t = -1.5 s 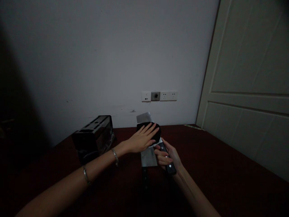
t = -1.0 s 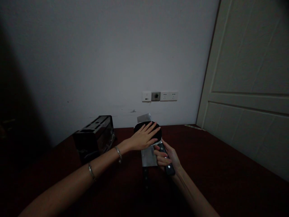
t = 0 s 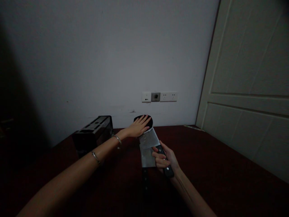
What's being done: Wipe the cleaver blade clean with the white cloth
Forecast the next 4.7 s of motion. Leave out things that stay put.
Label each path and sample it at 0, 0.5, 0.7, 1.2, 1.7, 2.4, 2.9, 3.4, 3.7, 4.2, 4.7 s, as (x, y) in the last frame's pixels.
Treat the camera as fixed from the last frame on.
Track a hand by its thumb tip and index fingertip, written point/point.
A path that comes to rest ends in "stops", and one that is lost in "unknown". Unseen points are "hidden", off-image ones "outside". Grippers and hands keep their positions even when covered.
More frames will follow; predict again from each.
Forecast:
white cloth with black backing: (144, 123) (143, 123) (143, 123) (142, 122) (134, 120) (131, 144) (127, 163) (121, 165) stops
right hand: (158, 141)/(159, 151) (159, 141)/(158, 151) (159, 142)/(158, 151) (159, 141)/(159, 151) (159, 140)/(159, 150) (158, 139)/(157, 149) (157, 140)/(157, 151) (156, 139)/(154, 150) (154, 140)/(151, 151) (151, 142)/(148, 154) (148, 145)/(148, 156)

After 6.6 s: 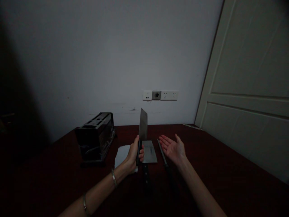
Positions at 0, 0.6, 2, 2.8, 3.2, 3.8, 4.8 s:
steel cleaver with black handle: hidden (139, 128) (139, 125) (140, 132) (139, 134) (140, 136) (140, 140)
white cloth with black backing: (123, 157) (123, 157) (141, 151) (154, 115) (138, 121) (139, 124) (141, 132)
right hand: (173, 135)/(162, 136) (163, 137)/(156, 140) (141, 140)/(139, 145) (157, 110)/(155, 112) (138, 120)/(138, 126) (134, 126)/(137, 117) (134, 135)/(138, 126)

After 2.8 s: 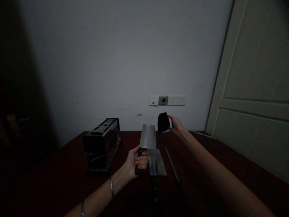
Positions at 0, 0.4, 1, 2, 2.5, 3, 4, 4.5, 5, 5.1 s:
steel cleaver with black handle: (148, 140) (147, 143) (148, 145) (149, 150) (148, 151) (148, 150) (148, 146) (146, 142) (144, 138) (142, 137)
white cloth with black backing: (164, 123) (148, 130) (148, 132) (151, 141) (150, 145) (151, 139) (153, 145) (152, 146) (154, 135) (153, 135)
left hand: (142, 146)/(142, 153) (141, 147)/(142, 155) (142, 148)/(143, 158) (145, 154)/(144, 163) (143, 154)/(142, 162) (143, 151)/(143, 163) (142, 149)/(141, 161) (141, 147)/(139, 158) (139, 144)/(138, 156) (138, 143)/(136, 154)
right hand: (165, 117)/(164, 119) (145, 127)/(145, 133) (141, 133)/(144, 124) (142, 143)/(146, 133) (141, 148)/(143, 138) (142, 142)/(144, 131) (151, 153)/(143, 139) (152, 157)/(143, 140) (153, 140)/(146, 128) (152, 140)/(145, 130)

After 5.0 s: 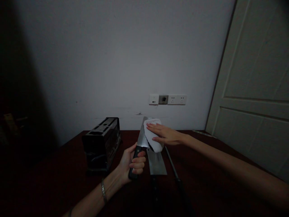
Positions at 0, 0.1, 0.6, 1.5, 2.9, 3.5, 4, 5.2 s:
steel cleaver with black handle: (144, 137) (143, 136) (144, 135) (148, 142) (149, 142) (146, 136) (147, 132) (149, 128)
white cloth with black backing: (154, 134) (153, 134) (165, 123) (153, 128) (156, 131) (156, 152) (174, 132) (156, 138)
left hand: (139, 144)/(139, 156) (138, 143)/(137, 153) (137, 142)/(136, 152) (142, 148)/(140, 158) (143, 148)/(143, 162) (139, 144)/(141, 157) (148, 148)/(149, 153) (154, 150)/(154, 158)
right hand: (153, 140)/(146, 128) (152, 139)/(145, 130) (164, 114)/(163, 119) (149, 133)/(143, 128) (154, 137)/(146, 130) (155, 160)/(146, 153) (177, 124)/(172, 125) (154, 142)/(150, 136)

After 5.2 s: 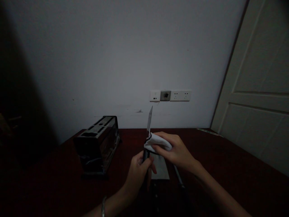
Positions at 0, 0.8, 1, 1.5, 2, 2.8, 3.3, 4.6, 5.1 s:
steel cleaver with black handle: (149, 130) (152, 133) (154, 133) (154, 132) (156, 132) (153, 131) (156, 131) (158, 132) (158, 131)
white cloth with black backing: (157, 143) (157, 148) (159, 146) (157, 150) (163, 143) (159, 146) (156, 159) (149, 159) (149, 159)
left hand: (154, 156)/(154, 165) (155, 159)/(154, 167) (157, 161)/(155, 169) (156, 160)/(154, 168) (157, 160)/(156, 173) (155, 166)/(151, 171) (155, 173)/(151, 180) (156, 174)/(146, 184) (156, 174)/(146, 183)
right hand: (154, 147)/(149, 140) (153, 151)/(150, 151) (155, 151)/(152, 150) (155, 152)/(150, 152) (159, 147)/(156, 146) (157, 148)/(153, 147) (157, 157)/(150, 158) (153, 157)/(148, 159) (153, 157)/(148, 158)

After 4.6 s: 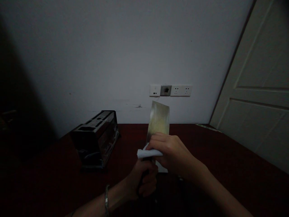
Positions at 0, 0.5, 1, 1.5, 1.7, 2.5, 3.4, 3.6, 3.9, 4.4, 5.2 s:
steel cleaver with black handle: (158, 127) (158, 125) (159, 127) (159, 133) (157, 134) (156, 135) (154, 137) (152, 140) (148, 132) (148, 133) (144, 131)
white cloth with black backing: (149, 154) (148, 154) (145, 154) (174, 126) (175, 135) (165, 131) (154, 129) (155, 131) (156, 132) (159, 132) (163, 122)
left hand: (155, 168)/(145, 178) (155, 168)/(145, 177) (157, 170)/(146, 180) (160, 172)/(154, 178) (158, 168)/(151, 180) (150, 153)/(159, 166) (152, 153)/(158, 165) (155, 155)/(156, 164) (159, 158)/(155, 163) (160, 157)/(155, 160) (156, 155)/(153, 160)
right hand: (152, 152)/(147, 153) (152, 151)/(147, 152) (149, 151)/(145, 152) (175, 126)/(169, 124) (176, 125)/(170, 125) (169, 127)/(165, 117) (152, 133)/(148, 132) (156, 131)/(157, 130) (156, 130)/(162, 127) (158, 130)/(163, 128) (170, 125)/(167, 115)

